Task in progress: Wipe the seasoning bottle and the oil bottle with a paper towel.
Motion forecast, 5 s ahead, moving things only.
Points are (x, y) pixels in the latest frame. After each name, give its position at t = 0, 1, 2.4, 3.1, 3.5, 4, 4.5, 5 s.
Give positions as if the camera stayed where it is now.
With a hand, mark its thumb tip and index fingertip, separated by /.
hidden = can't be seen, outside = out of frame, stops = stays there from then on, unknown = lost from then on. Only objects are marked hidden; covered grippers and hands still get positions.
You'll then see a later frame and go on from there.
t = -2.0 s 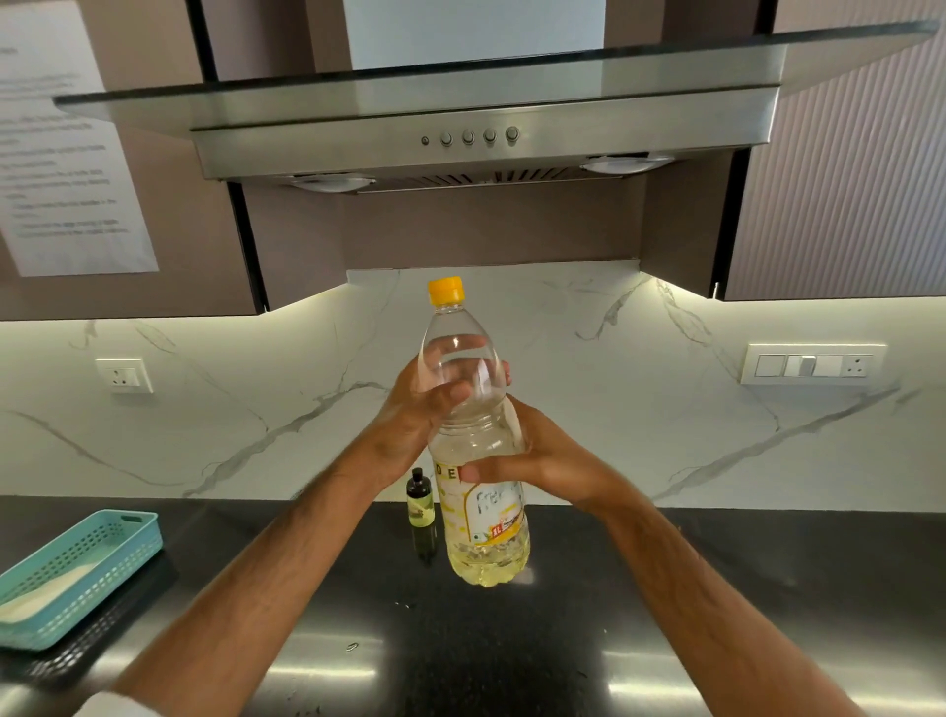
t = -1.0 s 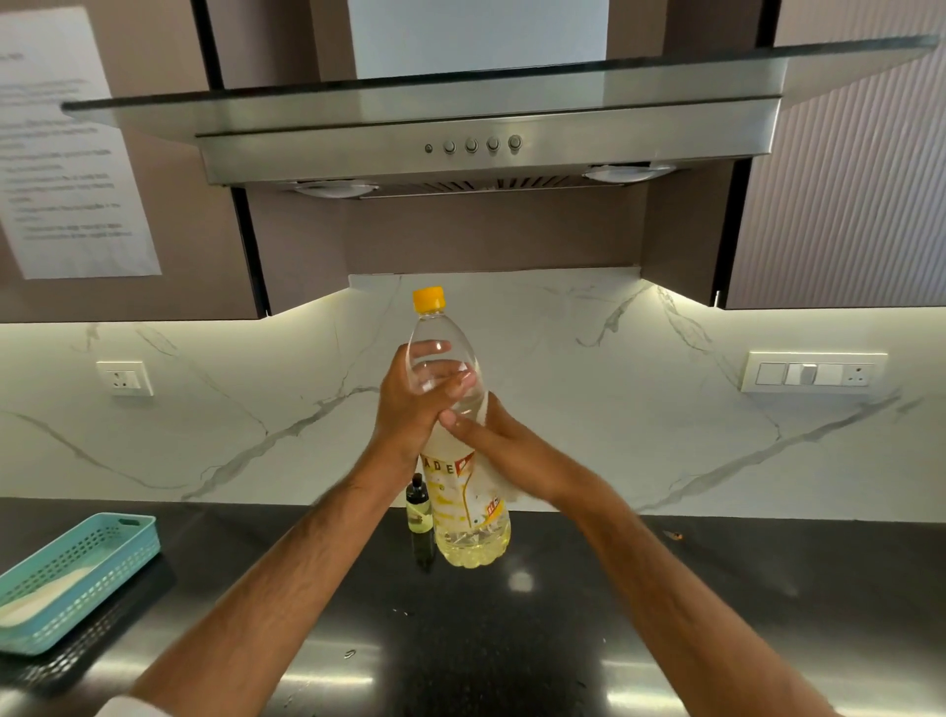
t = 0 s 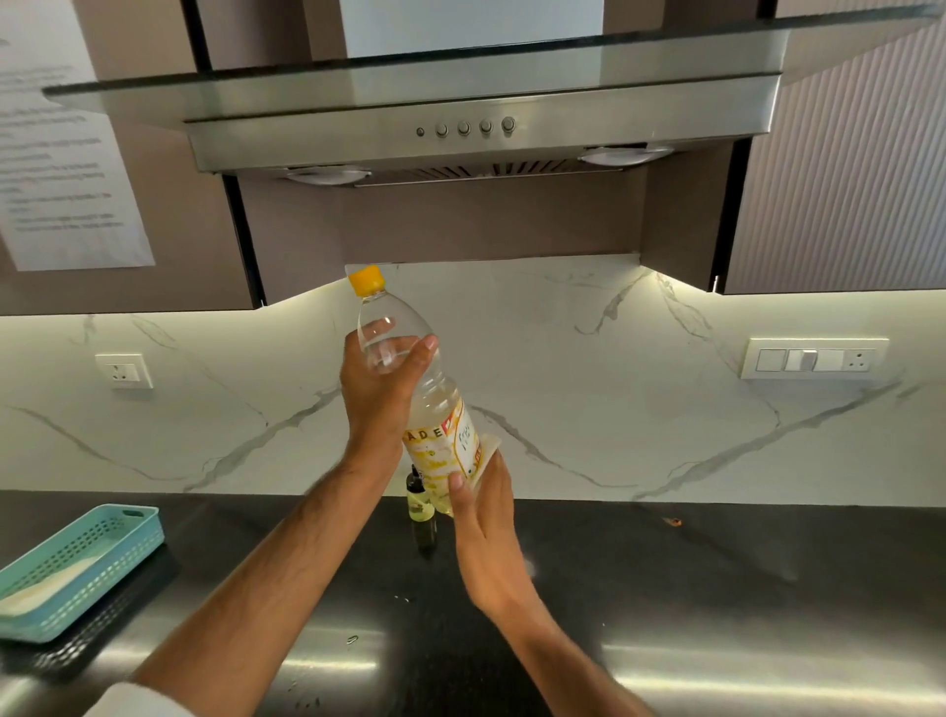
clear oil bottle with yellow cap: (423, 405) (435, 412) (418, 430) (410, 427) (411, 423) (426, 432) (434, 427) (444, 452)
white paper towel: (476, 466) (479, 533) (490, 508) (475, 524) (457, 531) (497, 529) (481, 544) (547, 534)
left hand: (428, 339)/(393, 324) (428, 353)/(391, 330) (393, 374)/(358, 357) (379, 370)/(349, 354) (411, 379)/(362, 355) (414, 371)/(380, 355) (425, 375)/(373, 364) (446, 404)/(397, 380)
right hand: (454, 471)/(467, 436) (522, 465)/(444, 479) (536, 457)/(477, 449) (531, 457)/(467, 453) (519, 470)/(453, 473) (503, 445)/(456, 460) (526, 470)/(442, 505) (541, 473)/(509, 488)

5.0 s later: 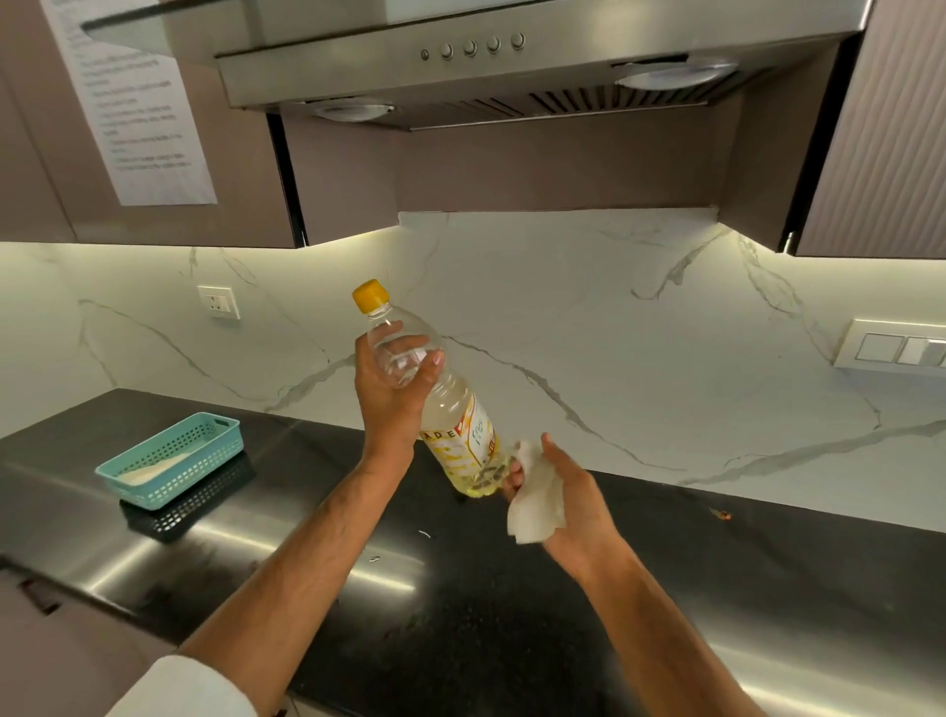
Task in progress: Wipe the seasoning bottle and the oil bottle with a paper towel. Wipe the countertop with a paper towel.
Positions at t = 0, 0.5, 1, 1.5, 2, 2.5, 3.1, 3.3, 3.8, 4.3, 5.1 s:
clear oil bottle with yellow cap: (439, 399) (471, 462) (498, 438) (491, 433) stops
white paper towel: (535, 495) (509, 504) (507, 466) (494, 462) (492, 456) (477, 499) (462, 565) (452, 572) (409, 554) (429, 512) (420, 508)
left hand: (440, 351)/(399, 323) (494, 420)/(465, 388) (491, 430)/(481, 403) (477, 428)/(474, 405) (480, 436)/(479, 411) (464, 493)/(471, 487) (451, 549)/(449, 532) (441, 572)/(442, 541) (405, 541)/(403, 544) (352, 512)/(359, 505) (348, 516)/(356, 501)
right hand: (539, 435)/(505, 444) (460, 456)/(470, 438) (475, 438)/(499, 422) (480, 439)/(499, 425) (485, 433)/(500, 423) (487, 490)/(489, 484) (473, 549)/(500, 537) (454, 576)/(466, 544) (407, 545)/(417, 541) (425, 531)/(434, 517) (367, 539)/(413, 518)

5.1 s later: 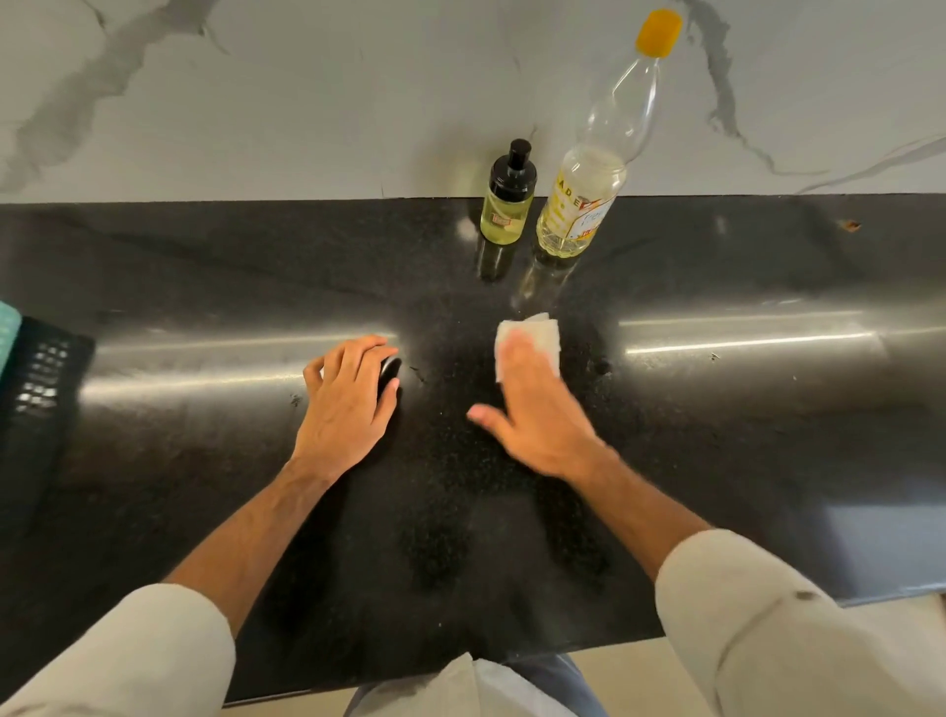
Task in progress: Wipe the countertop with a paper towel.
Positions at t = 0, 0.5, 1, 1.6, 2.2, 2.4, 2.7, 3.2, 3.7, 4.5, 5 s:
white paper towel: (528, 346) (533, 334) (518, 356) (436, 325) (273, 426) (297, 481) (187, 455) (282, 356) (389, 329) (483, 410) (527, 465)
left hand: (389, 386)/(385, 357) (389, 384)/(387, 356) (390, 382)/(388, 353) (286, 394)/(283, 363) (204, 388)/(222, 358) (172, 411)/(188, 378) (113, 444)/(138, 408) (162, 448)/(173, 415) (309, 438)/(306, 399) (356, 424)/(350, 387) (423, 429)/(418, 389)
right hand: (470, 426)/(507, 358) (534, 358)/(532, 339) (523, 393)/(493, 348) (430, 374)/(402, 338) (316, 479)/(267, 452) (347, 465)/(295, 449) (219, 480)/(182, 460) (294, 436)/(269, 411) (377, 389)/(373, 359) (493, 455)/(464, 429) (538, 492)/(520, 457)

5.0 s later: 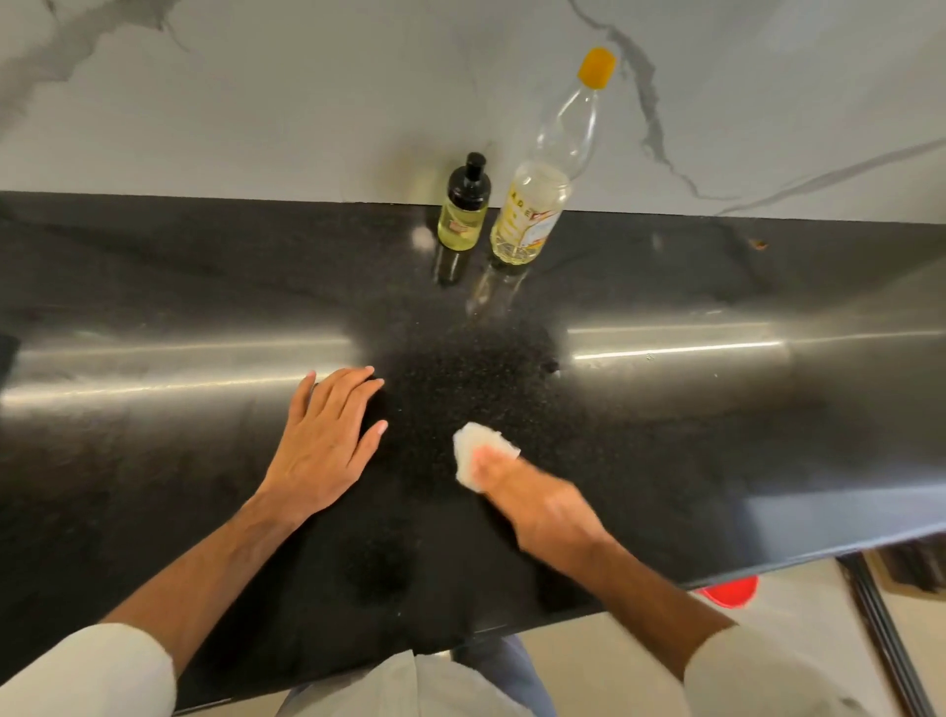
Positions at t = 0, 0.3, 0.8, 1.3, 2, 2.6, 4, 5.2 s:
white paper towel: (483, 455) (546, 342) (603, 322) (605, 334) (446, 432) (452, 587) (634, 492) (695, 344)
left hand: (384, 424)/(378, 386) (425, 433)/(416, 395) (427, 433)/(414, 397) (424, 429)/(414, 395) (412, 422)/(412, 389) (421, 434)/(426, 400) (583, 487)/(559, 448) (596, 442)/(572, 405)
right hand: (494, 481)/(477, 448) (523, 385)/(522, 359) (572, 368)/(562, 341) (601, 362)/(593, 331) (463, 507)/(450, 464) (489, 617)/(477, 568) (647, 561)/(634, 502) (682, 381)/(683, 344)

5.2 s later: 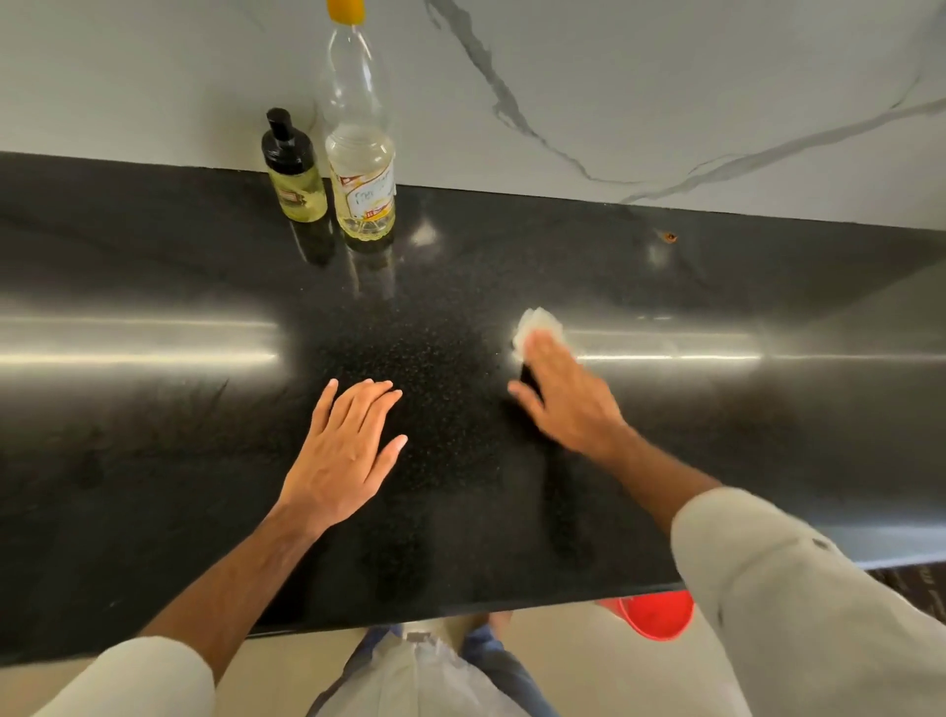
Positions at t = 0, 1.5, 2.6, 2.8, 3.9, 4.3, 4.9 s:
white paper towel: (538, 336) (695, 408) (787, 515) (712, 500) (625, 373) (636, 393) (771, 466)
left hand: (395, 435)/(387, 394) (520, 432)/(506, 396) (561, 468)/(545, 426) (609, 488)/(589, 446) (641, 424)/(615, 382) (635, 422)/(610, 383) (665, 436)/(637, 396)
right hand: (513, 376)/(534, 336) (691, 446)/(684, 409) (748, 539)/(759, 504) (683, 572)/(689, 515) (653, 402)/(617, 378) (667, 428)/(633, 403) (798, 506)/(765, 467)

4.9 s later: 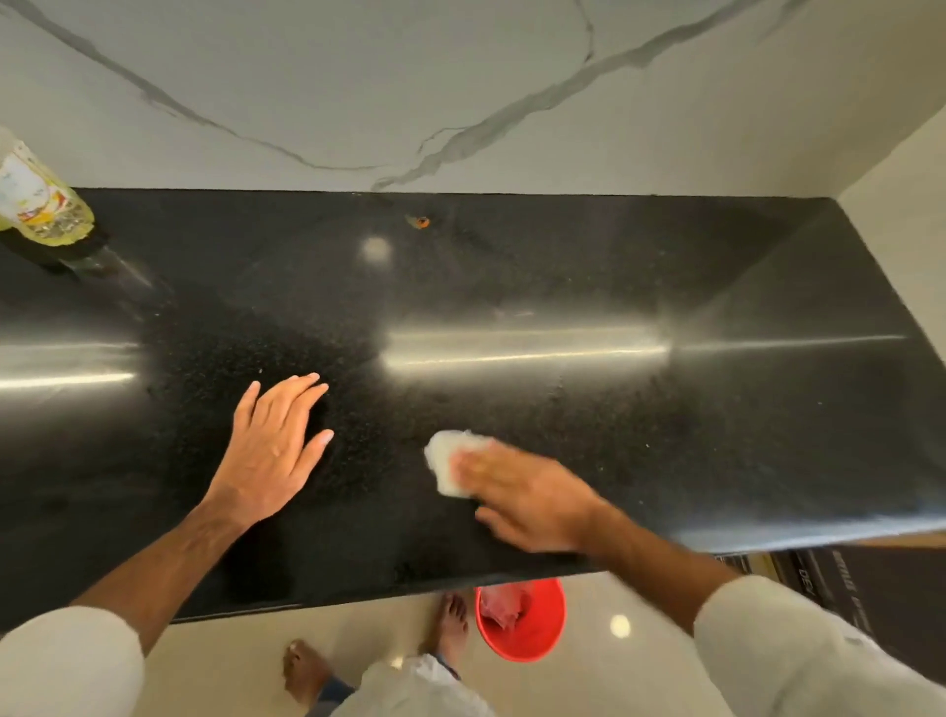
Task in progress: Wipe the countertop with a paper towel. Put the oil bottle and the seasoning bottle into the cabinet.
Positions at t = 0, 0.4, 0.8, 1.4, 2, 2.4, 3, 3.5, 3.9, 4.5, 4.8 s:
white paper towel: (457, 461) (473, 455) (647, 409) (550, 531) (504, 685) (527, 701) (510, 626) (504, 605) (504, 605) (504, 605) hidden
left hand: (323, 433)/(315, 390) (445, 470)/(445, 425) (449, 472)/(451, 429) (503, 623)/(521, 559) outside outside (539, 644)/(543, 633) (516, 653)/(521, 619) outside/(569, 655) outside unknown
right hand: (481, 505)/(459, 463) (490, 521)/(487, 466) (616, 453)/(649, 423) (592, 618)/(568, 594) outside outside (547, 657)/(556, 658) (545, 656)/(556, 635) outside/(606, 672) outside unknown

